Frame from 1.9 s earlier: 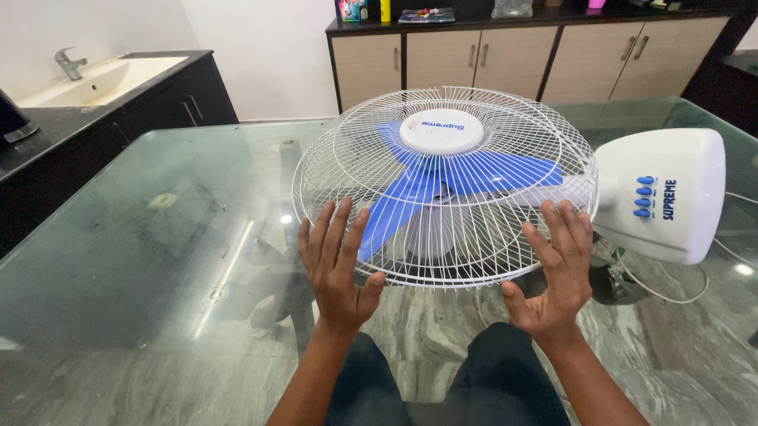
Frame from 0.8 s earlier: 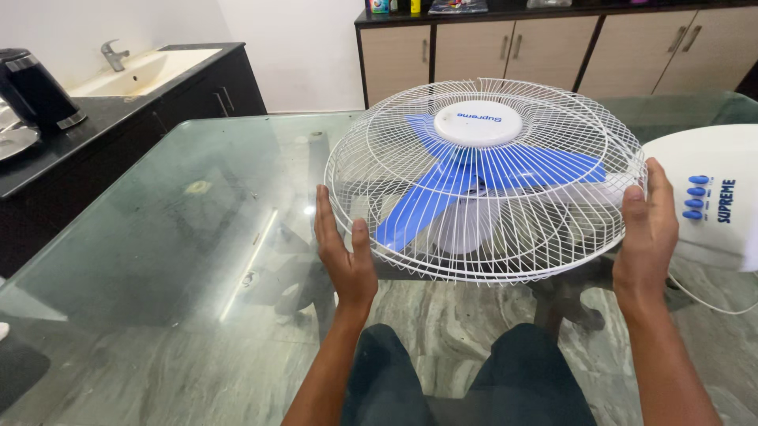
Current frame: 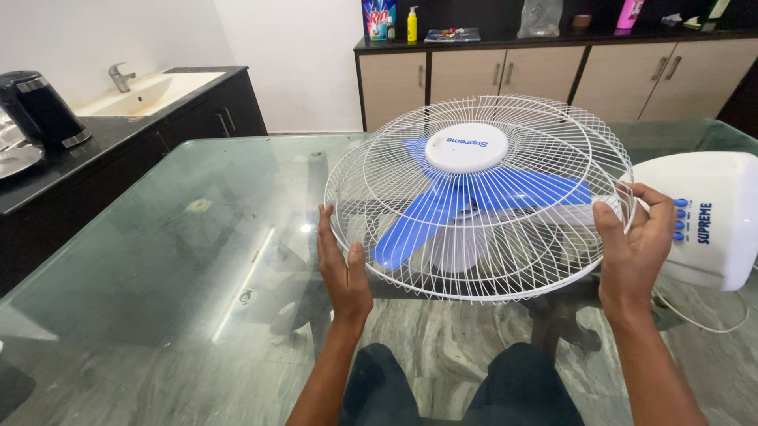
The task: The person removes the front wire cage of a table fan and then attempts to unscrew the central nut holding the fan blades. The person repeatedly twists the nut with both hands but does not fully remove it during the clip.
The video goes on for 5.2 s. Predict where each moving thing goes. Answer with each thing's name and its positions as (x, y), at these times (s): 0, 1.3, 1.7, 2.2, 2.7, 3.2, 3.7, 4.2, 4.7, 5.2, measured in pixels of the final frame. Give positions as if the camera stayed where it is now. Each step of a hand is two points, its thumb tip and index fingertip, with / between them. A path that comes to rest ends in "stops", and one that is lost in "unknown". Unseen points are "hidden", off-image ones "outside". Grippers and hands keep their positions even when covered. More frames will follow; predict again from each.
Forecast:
white wire front fan cage: (471, 175) (445, 158) (343, 204) (130, 222) (2, 252) (133, 200) (156, 204) (190, 236) (186, 252) (188, 251)
left hand: (356, 243)/(323, 206) (277, 244)/(307, 205) (181, 289)/(203, 252) (25, 376)/(2, 343) (113, 305)/(101, 288) (196, 284)/(189, 263) (209, 281)/(206, 254) (215, 309)/(221, 287) (208, 314)/(215, 299) (201, 321)/(211, 306)
right hand: (601, 207)/(631, 187) (599, 186)/(646, 160) (495, 191)/(526, 153) (426, 273)/(432, 256) (419, 322)/(420, 314) outside outside (448, 335)/(456, 320) (501, 317)/(535, 277) (503, 311)/(534, 263)

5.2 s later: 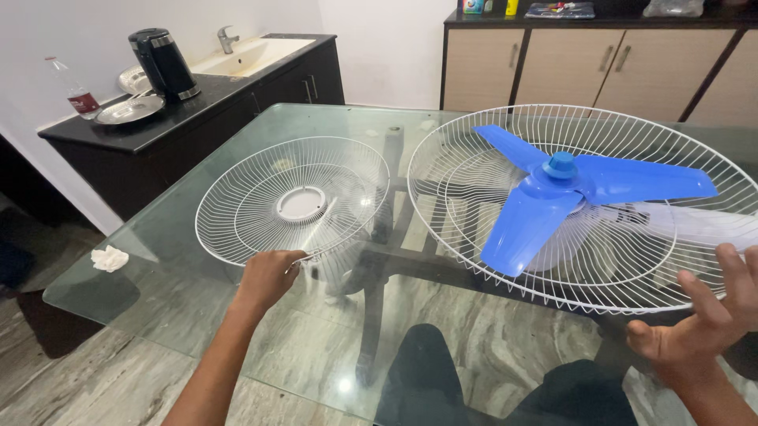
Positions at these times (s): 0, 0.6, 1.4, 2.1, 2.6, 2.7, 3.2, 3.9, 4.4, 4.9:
white table fan with rear cage: (669, 220) (669, 220) (696, 220) (706, 214) stops
blue three-blade fan rotor: (554, 187) (554, 187) (569, 201) (570, 212) (571, 212) (567, 211) (568, 206) (561, 208) (557, 208) (555, 207)
blue blade nut: (560, 164) (560, 164) (576, 184) (576, 203) (577, 206) (573, 205) stops
left hand: (298, 268)/(307, 256) (288, 270)/(303, 229) (429, 205)/(424, 162) (433, 227)/(422, 172) (460, 215)/(459, 200) (500, 220)/(500, 205) (538, 238)/(540, 225) (523, 229)/(532, 205) stops
right hand: (630, 317)/(684, 272) (681, 301)/(689, 260) (594, 294)/(605, 238) (603, 281)/(609, 250) (569, 218)/(599, 192) (557, 210)/(589, 189) (561, 211)/(586, 190) (564, 217)/(581, 181) (570, 215)/(583, 195) (579, 219)/(579, 194)

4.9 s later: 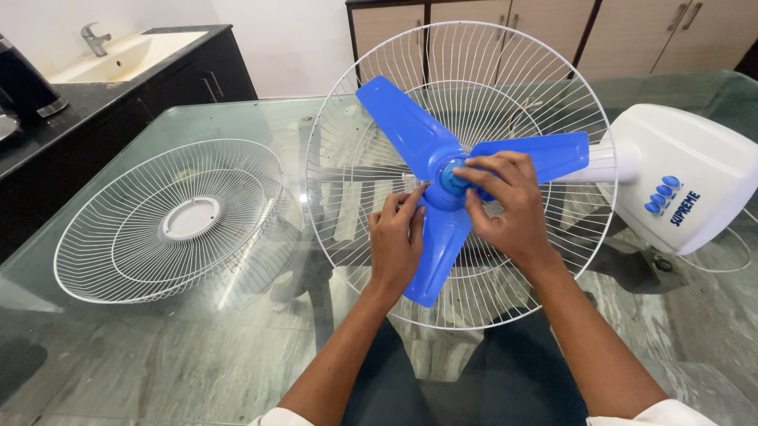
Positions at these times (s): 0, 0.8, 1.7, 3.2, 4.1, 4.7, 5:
right hand: (465, 192)/(458, 168) (465, 194)/(453, 180) (463, 193)/(447, 176) (450, 187)/(465, 163) (446, 190)/(458, 164) (460, 197)/(447, 174) (450, 192)/(459, 164)

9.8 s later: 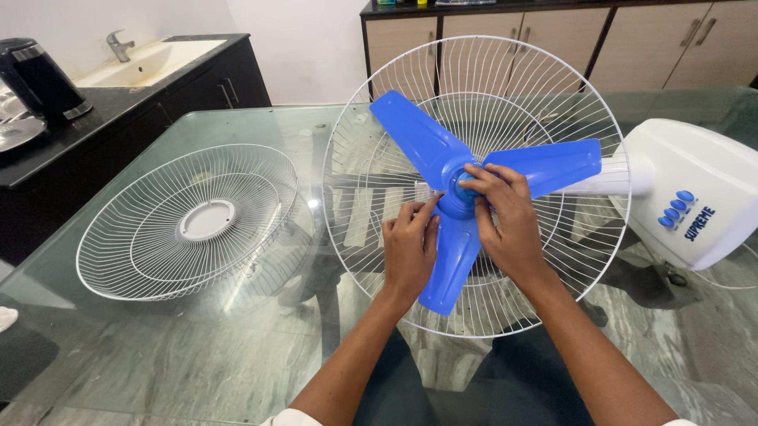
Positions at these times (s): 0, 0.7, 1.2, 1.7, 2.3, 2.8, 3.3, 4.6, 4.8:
left hand: (437, 219)/(441, 194) (438, 219)/(440, 195) (439, 217)/(432, 189) (467, 204)/(469, 167) (467, 208)/(459, 175) (467, 208)/(459, 185) (469, 208)/(455, 171) (467, 208)/(462, 175) (465, 209)/(459, 181)
right hand: (477, 201)/(463, 181) (472, 202)/(464, 173) (479, 207)/(482, 163) (480, 205)/(481, 175) (480, 207)/(490, 184) (479, 208)/(484, 175) (479, 205)/(494, 186) (478, 206)/(489, 186) (478, 207)/(486, 178)

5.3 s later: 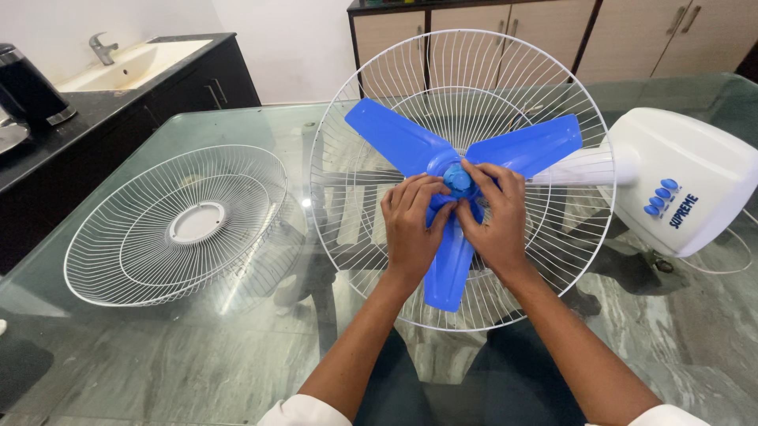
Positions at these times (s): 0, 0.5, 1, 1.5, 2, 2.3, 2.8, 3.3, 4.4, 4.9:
left hand: (453, 204)/(445, 188) (438, 194)/(411, 180) (437, 195)/(416, 177) stops
right hand: (462, 203)/(465, 162) (444, 199)/(458, 162) (481, 200)/(438, 182) (451, 200)/(461, 165) (472, 208)/(440, 196) (454, 207)/(447, 165) (465, 204)/(440, 179) (445, 202)/(460, 165) (443, 185)/(476, 179) (460, 198)/(455, 177)

